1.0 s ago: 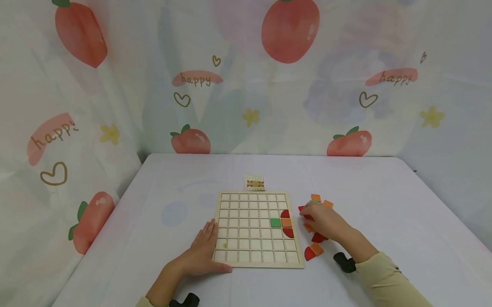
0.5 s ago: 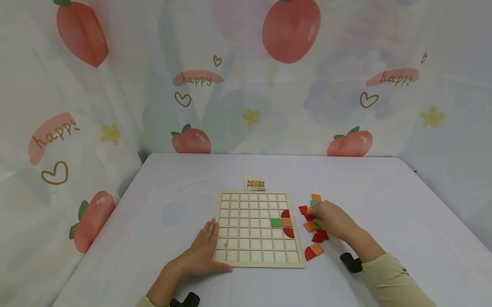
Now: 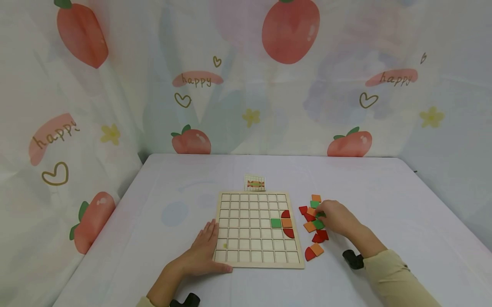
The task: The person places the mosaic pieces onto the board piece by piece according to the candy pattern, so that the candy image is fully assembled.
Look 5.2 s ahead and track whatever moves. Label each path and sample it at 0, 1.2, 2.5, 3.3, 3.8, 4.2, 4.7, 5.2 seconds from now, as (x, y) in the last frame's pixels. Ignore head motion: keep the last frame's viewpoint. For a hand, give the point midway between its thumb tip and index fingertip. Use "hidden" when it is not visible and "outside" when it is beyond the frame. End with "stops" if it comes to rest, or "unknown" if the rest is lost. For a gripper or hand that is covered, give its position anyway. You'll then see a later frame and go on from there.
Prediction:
green square tile: (320, 214) (322, 216) (294, 214) (276, 219) (270, 221) (266, 223) stops
right hand: (324, 219) (327, 219) (300, 218) (284, 223) (277, 224) (275, 226) stops

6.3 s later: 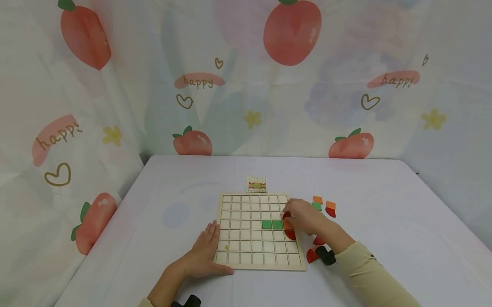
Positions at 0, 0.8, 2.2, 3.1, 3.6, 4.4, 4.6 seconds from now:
green square tile: (317, 206) hidden (317, 207) (319, 207) (309, 207) (291, 211) (289, 212)
right hand: (292, 217) (310, 210) (322, 208) (324, 210) (315, 209) (297, 215) (295, 216)

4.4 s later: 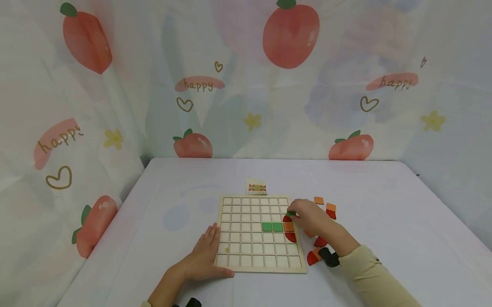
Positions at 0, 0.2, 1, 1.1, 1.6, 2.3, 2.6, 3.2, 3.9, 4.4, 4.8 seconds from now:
green square tile: (291, 213) (290, 214) (269, 223) (268, 224) (259, 226) stops
right hand: (297, 217) (295, 218) (277, 227) (276, 228) (269, 230) (267, 230) (265, 231) (267, 228) (290, 226) (305, 224) (316, 228)

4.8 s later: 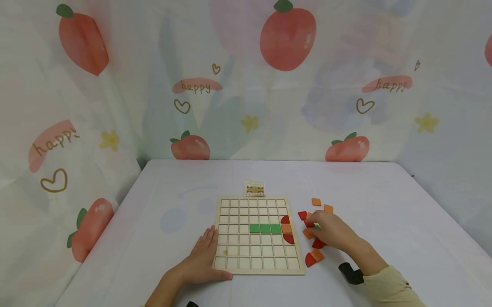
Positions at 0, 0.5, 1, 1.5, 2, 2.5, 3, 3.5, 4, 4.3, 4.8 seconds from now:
green square tile: (317, 228) (317, 229) (317, 229) (320, 230) (311, 226) (301, 227) (288, 227) (273, 229) (262, 229) (257, 230) (248, 229)
right hand: (314, 229) (320, 232) (321, 234) (323, 233) (316, 232) (305, 230) (294, 230) (281, 231) (271, 231) (267, 233) (259, 232)

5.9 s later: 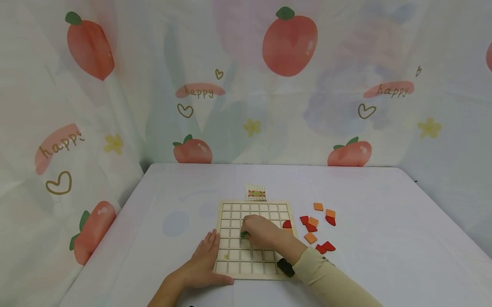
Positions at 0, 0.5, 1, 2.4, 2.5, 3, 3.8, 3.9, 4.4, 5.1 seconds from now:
red quarter-circle tile: (304, 219) (304, 219) (304, 219) (304, 219) (304, 219) (304, 219) (304, 219) (304, 218) (300, 217) (288, 219)
right hand: (255, 236) (257, 236) (270, 228) (301, 219) (302, 219) (308, 221) (309, 221) (309, 220) (305, 218) (295, 221)

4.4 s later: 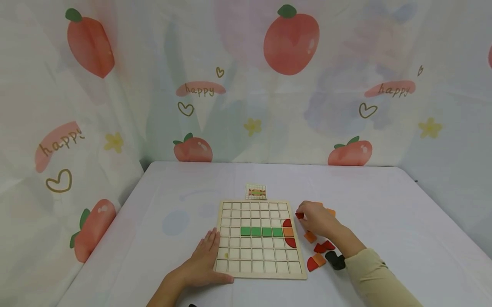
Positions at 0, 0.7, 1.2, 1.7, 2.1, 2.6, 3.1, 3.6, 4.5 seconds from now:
red quarter-circle tile: (300, 216) (288, 218) (283, 221) (280, 223) (278, 223) stops
right hand: (305, 218) (295, 221) (288, 223) stops

